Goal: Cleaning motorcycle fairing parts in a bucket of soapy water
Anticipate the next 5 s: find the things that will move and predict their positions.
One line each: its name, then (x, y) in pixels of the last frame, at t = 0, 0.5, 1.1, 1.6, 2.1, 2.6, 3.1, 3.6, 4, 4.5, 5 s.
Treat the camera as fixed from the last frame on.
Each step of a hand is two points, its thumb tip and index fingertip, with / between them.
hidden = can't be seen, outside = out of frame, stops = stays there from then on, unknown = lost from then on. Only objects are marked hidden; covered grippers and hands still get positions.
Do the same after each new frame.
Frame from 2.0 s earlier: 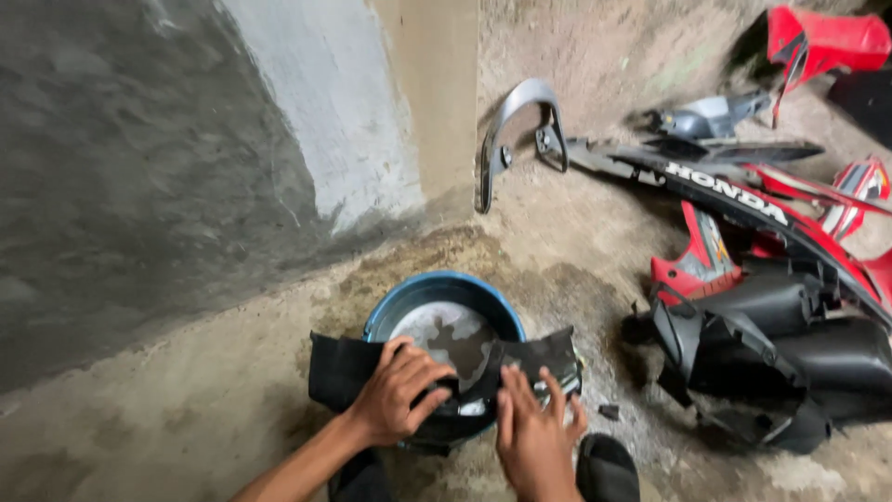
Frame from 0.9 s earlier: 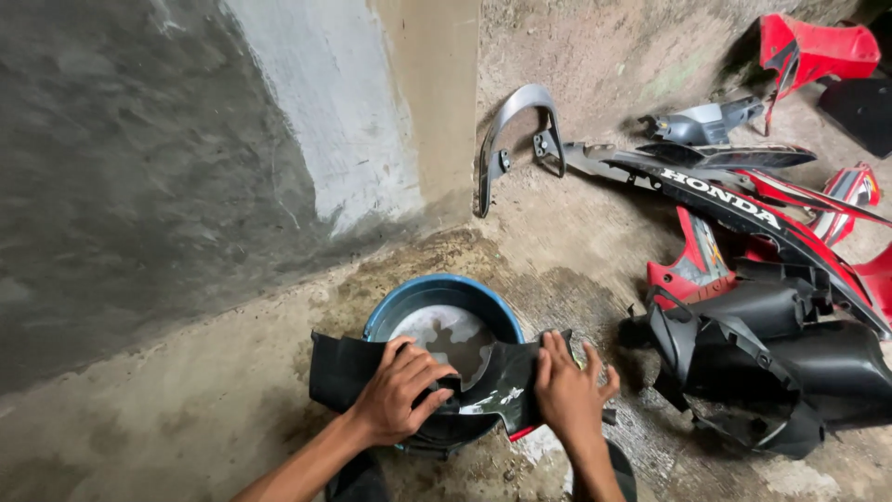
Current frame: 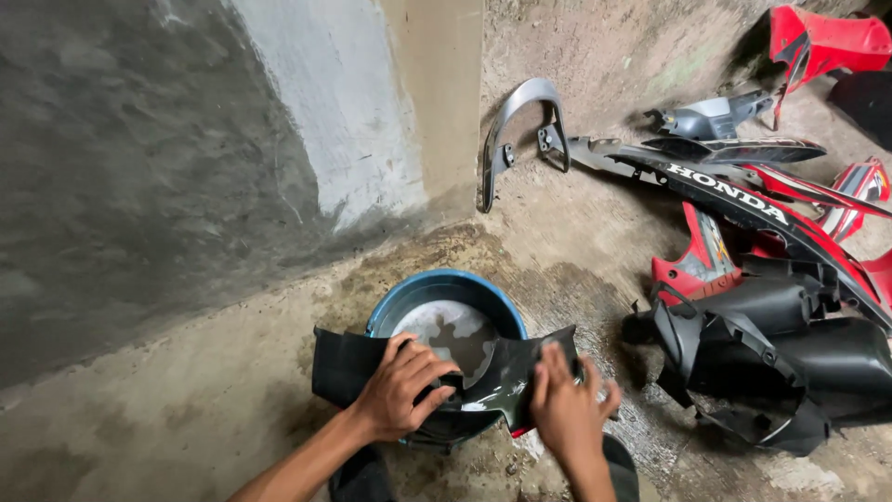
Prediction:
right hand: (541, 371)/(548, 343) (546, 365)/(554, 338) (559, 347)/(564, 327) (561, 342)/(564, 325) (536, 356)/(539, 333) (526, 365)/(526, 341) (513, 366)/(513, 342) (511, 364)/(512, 343) (494, 390)/(493, 362) stops

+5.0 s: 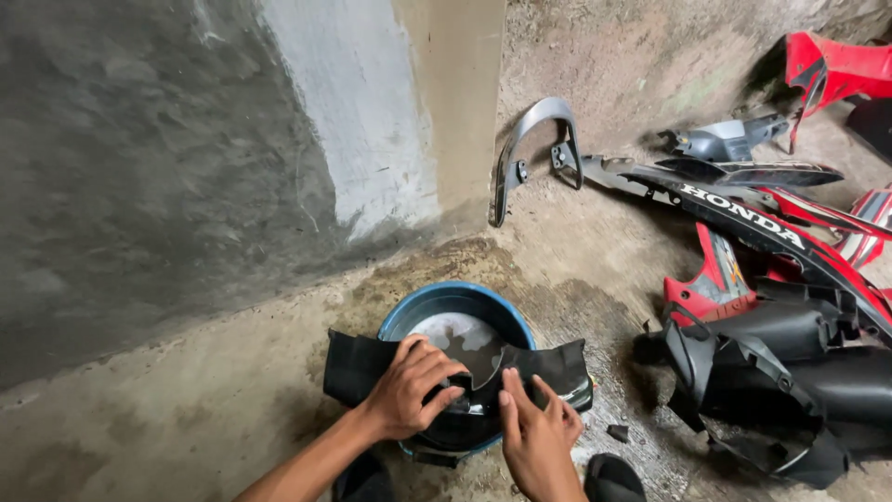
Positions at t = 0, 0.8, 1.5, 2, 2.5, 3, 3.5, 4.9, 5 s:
left hand: (460, 389)/(464, 374) (461, 393)/(465, 377) (462, 388)/(465, 374) (461, 387)/(463, 372) (462, 386)/(464, 370) (461, 385)/(465, 371) (463, 387)/(465, 373) (461, 386)/(482, 358) (461, 385)/(482, 358)
right hand: (504, 399)/(503, 372) (514, 362)/(509, 339) (506, 403)/(504, 373) (507, 401)/(502, 373) (507, 399)/(506, 369) (506, 399)/(507, 366) (508, 399)/(508, 367) (504, 391)/(503, 361) (496, 401)/(493, 371)

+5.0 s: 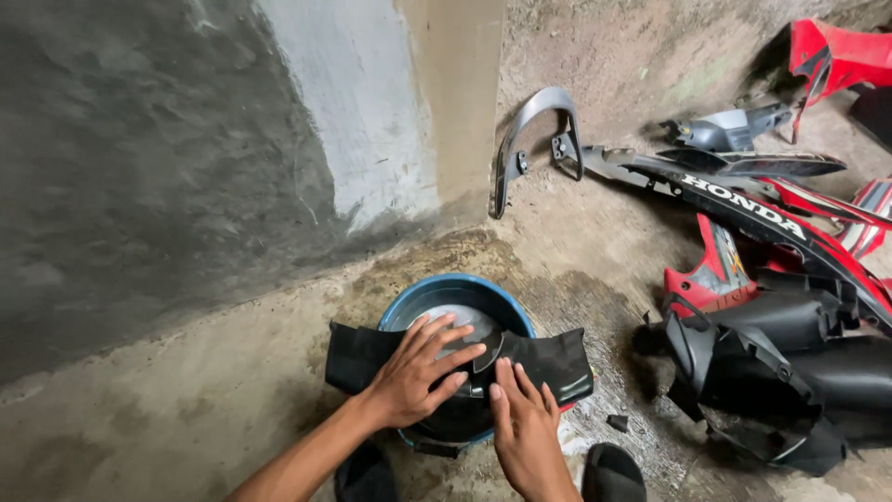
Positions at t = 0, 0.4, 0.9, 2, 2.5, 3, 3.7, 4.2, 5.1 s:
right hand: (496, 392)/(493, 362) (499, 372)/(498, 344) (503, 371)/(506, 342) (485, 405)/(491, 359) (485, 408)/(491, 358) (461, 409)/(479, 364) (476, 353)/(497, 329) (473, 349)/(496, 327) (461, 368)/(492, 338)

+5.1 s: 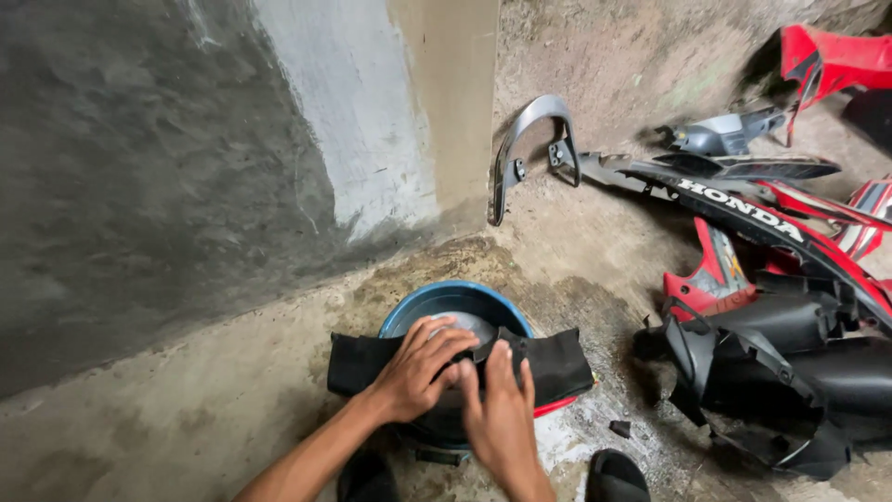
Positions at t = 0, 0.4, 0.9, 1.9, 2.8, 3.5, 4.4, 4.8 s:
right hand: (463, 375)/(493, 345) (457, 397)/(478, 361) (458, 387)/(504, 352) (461, 375)/(506, 346) (475, 390)/(506, 359) (512, 342)/(522, 332) (519, 352)/(533, 342) (506, 385)/(527, 362)

